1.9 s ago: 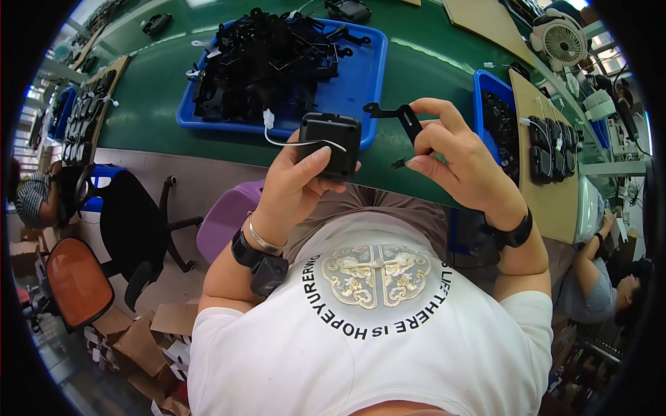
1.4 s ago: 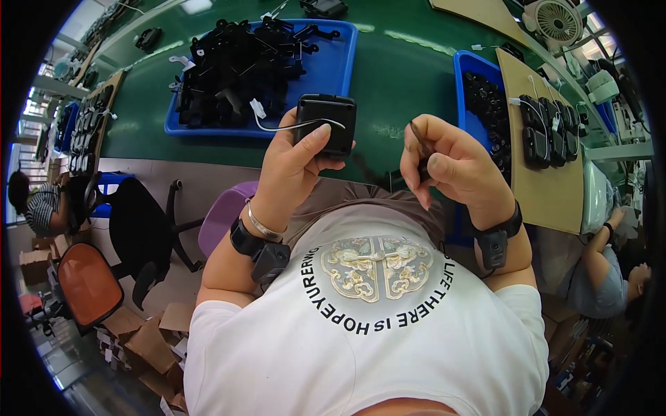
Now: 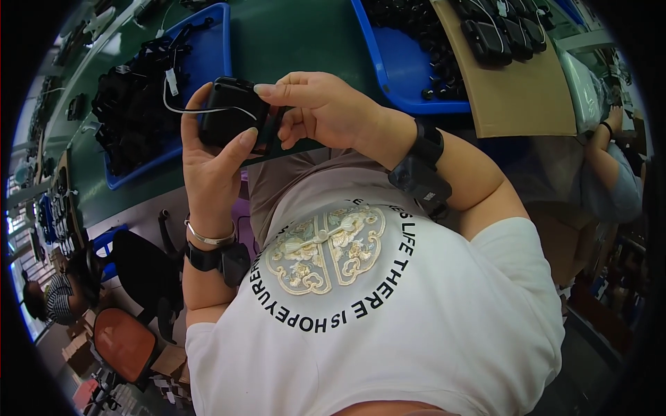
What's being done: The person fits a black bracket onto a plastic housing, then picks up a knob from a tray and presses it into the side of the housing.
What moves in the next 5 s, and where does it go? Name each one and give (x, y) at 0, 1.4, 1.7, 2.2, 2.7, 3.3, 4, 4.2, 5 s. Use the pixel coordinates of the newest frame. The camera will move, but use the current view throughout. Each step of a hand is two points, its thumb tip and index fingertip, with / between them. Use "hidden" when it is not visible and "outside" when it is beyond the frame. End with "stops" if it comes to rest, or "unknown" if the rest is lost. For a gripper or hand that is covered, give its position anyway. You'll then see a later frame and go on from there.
black plastic housing with white cable: (233, 113) (264, 137) (278, 150) (283, 161) (281, 154) (269, 145) stops
black U-shaped bracket: (267, 130) (295, 171) (304, 192) (307, 200) (304, 192) (291, 187) (288, 182) stops
black screw knob: hidden (389, 55) (330, 133) (322, 148) (314, 140) (309, 133) (296, 128) (301, 132) (312, 131)
left hand: (252, 130)/(216, 87) (268, 165)/(248, 103) (284, 192)/(266, 112) (291, 203)/(280, 123) (288, 190)/(271, 120) (280, 168)/(264, 111) (273, 167)/(246, 112) (274, 171)/(248, 115) (278, 172)/(250, 114)
right hand: (266, 85)/(268, 102) (391, 72)/(383, 46) (332, 143)/(328, 121) (324, 168)/(327, 143) (320, 149)/(321, 135) (306, 127)/(318, 127) (301, 129)/(298, 119) (305, 135)/(305, 125) (308, 136)/(311, 124)

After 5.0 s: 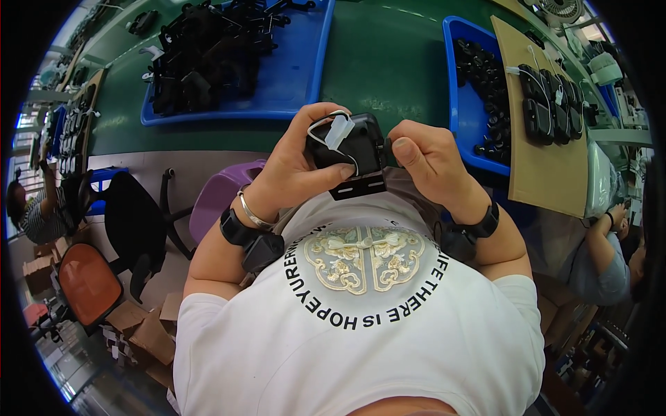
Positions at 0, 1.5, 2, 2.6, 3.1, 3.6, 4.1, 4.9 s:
black plastic housing with white cable: (346, 145) hidden (328, 118) (297, 92) (304, 95) (310, 96) (323, 94) (322, 147)
black U-shaped bracket: (358, 187) hidden (355, 145) (329, 121) (337, 121) (343, 129) (347, 137) (348, 185)
black screw knob: (389, 150) (382, 141) (354, 103) (314, 81) (330, 82) (342, 81) hidden hidden
right hand: (386, 152)/(389, 143) (384, 143)/(394, 135) (366, 146)/(357, 89) (361, 138)/(340, 82) (347, 117)/(346, 69) (353, 92)/(347, 57) (355, 87)/(363, 78) (358, 134)/(355, 123)

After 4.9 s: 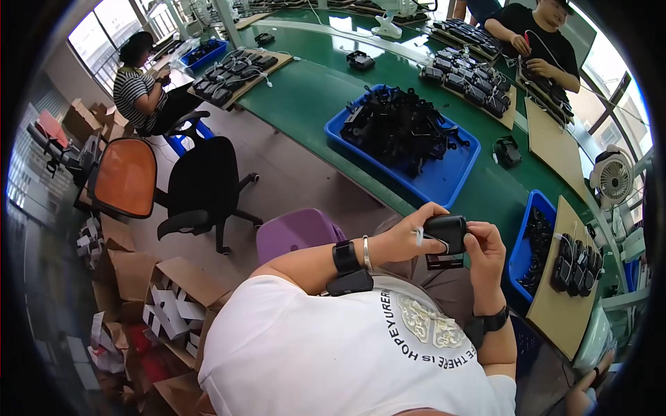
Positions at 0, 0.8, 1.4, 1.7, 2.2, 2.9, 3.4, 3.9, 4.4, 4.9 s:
black plastic housing with white cable: (444, 233) (462, 259) (469, 256) (460, 244) (460, 247) (455, 258) (455, 260) (459, 263) (465, 242) (460, 229)
black U-shaped bracket: (445, 263) (466, 285) (467, 283) (459, 274) (457, 278) (443, 281) (444, 285) (449, 288) (461, 271) (461, 258)
black screw knob: hidden (481, 254) (490, 261) (480, 249) (476, 249) (467, 258) (472, 264) (478, 265) (484, 247) (485, 230)
left hand: (444, 247)/(449, 215) (462, 281)/(468, 247) (465, 274)/(472, 240) (456, 263)/(463, 231) (459, 261)/(465, 232) (452, 257)/(461, 242) (453, 262)/(460, 244) (460, 264)/(466, 246) (464, 256)/(466, 230) (462, 239)/(460, 217)
right hand: (467, 236)/(469, 229) (484, 259)/(483, 256) (491, 267)/(491, 257) (478, 255)/(481, 247) (477, 258)/(482, 255) (481, 268)/(482, 259) (475, 266)/(477, 264) (477, 272)/(482, 264) (490, 265)/(482, 247) (485, 269)/(484, 235)

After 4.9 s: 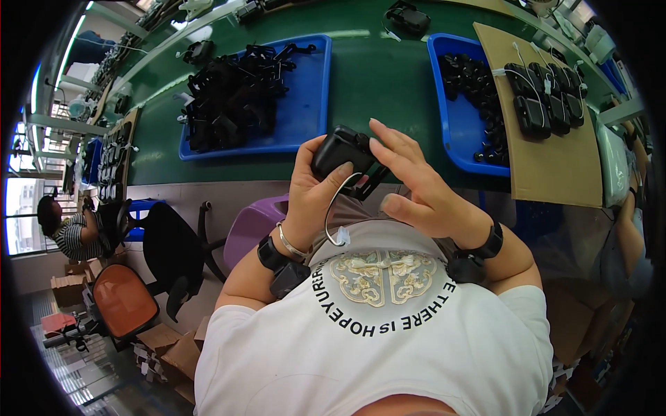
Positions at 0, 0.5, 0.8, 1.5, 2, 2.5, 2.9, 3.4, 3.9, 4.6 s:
black plastic housing with white cable: (342, 153) (348, 154) (354, 166) (350, 166) (335, 152) (356, 167) (364, 187) (366, 189) (370, 193) (368, 181)
black U-shaped bracket: (367, 183) (371, 186) (376, 196) (379, 177) (372, 139) (385, 194) (382, 230) (381, 225) (382, 227) (369, 219)
black screw knob: (362, 140) (370, 146) (374, 156) (360, 158) (346, 142) (375, 157) (382, 175) (388, 179) (391, 175) (397, 181)
left hand: (350, 164)/(336, 138) (356, 172)/(340, 143) (364, 180)/(350, 149) (368, 177)/(347, 155) (353, 163)/(328, 145) (369, 185)/(354, 155) (375, 208)/(365, 166) (378, 208)/(371, 166) (378, 210)/(377, 169) (356, 181)/(359, 149)
right hand: (389, 192)/(372, 142) (387, 166)/(382, 127) (380, 169)/(372, 139) (361, 206)/(363, 144) (365, 202)/(361, 147) (390, 167)/(380, 141) (389, 185)/(385, 170) (392, 188)/(393, 178) (388, 183)/(395, 181) (400, 192)/(401, 174)

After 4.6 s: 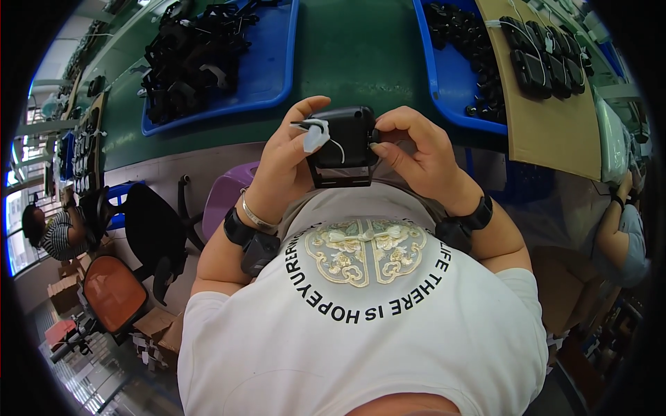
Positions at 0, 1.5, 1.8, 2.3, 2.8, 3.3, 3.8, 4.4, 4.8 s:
black plastic housing with white cable: (341, 136) (341, 128) (339, 131) (328, 127) (327, 122) (320, 121) stops
black U-shaped bracket: (343, 180) (341, 172) (340, 175) (333, 171) (333, 166) (326, 164) stops
black screw knob: (375, 135) (377, 128) (376, 130) (368, 126) (366, 120) (358, 118) stops
left hand: (326, 137)/(330, 101) (336, 120)/(329, 92) (331, 117)/(331, 97) (322, 117)/(321, 95) (319, 116)/(314, 92) (313, 116)/(307, 91) (309, 117)/(306, 92) (303, 115)/(302, 93) (304, 116)/(305, 96)
right hand: (379, 148)/(379, 127) (375, 132)/(380, 129) (380, 132)/(384, 124) (373, 130)/(378, 112) (360, 131)/(368, 112) (367, 119)/(369, 106) (350, 123)/(367, 121) (356, 124)/(359, 106) (354, 128)/(358, 113)

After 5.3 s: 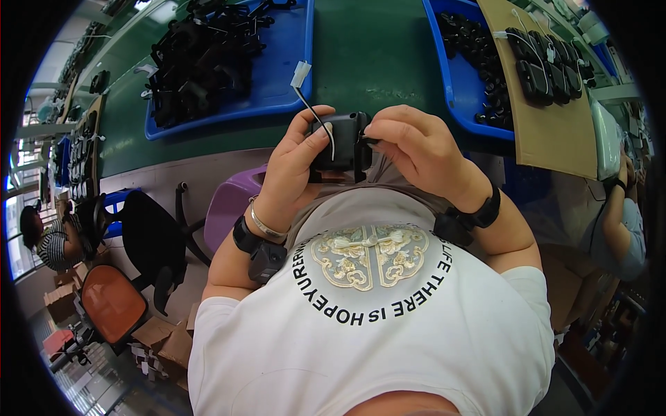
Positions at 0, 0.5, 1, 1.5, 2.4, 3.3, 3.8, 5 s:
black plastic housing with white cable: (337, 141) (336, 135) (338, 135) (335, 144) (329, 154) (324, 155) (325, 153) (336, 155)
black U-shaped bracket: (337, 178) (334, 175) (338, 170) (333, 177) (327, 187) (325, 187) (326, 186) (334, 190)
black screw knob: (370, 138) (371, 131) (403, 53) (345, 3) (351, 20) (348, 29) (347, 36) (347, 36)
black screw knob: hidden hidden hidden hidden hidden hidden (455, 44) (458, 112)
left hand: (325, 129)/(329, 109) (325, 134)/(321, 106) (330, 133)/(326, 104) (331, 145)/(324, 113) (325, 153)/(319, 118) (322, 155)/(315, 123) (320, 150)/(315, 119) (325, 154)/(330, 123)
right hand: (376, 142)/(373, 127) (376, 137)/(375, 120) (397, 58)/(392, 44) (375, 20)/(374, 14) (354, 18)/(356, 15) (358, 51)/(359, 46) (454, 47)/(450, 39) (450, 118)/(458, 110)

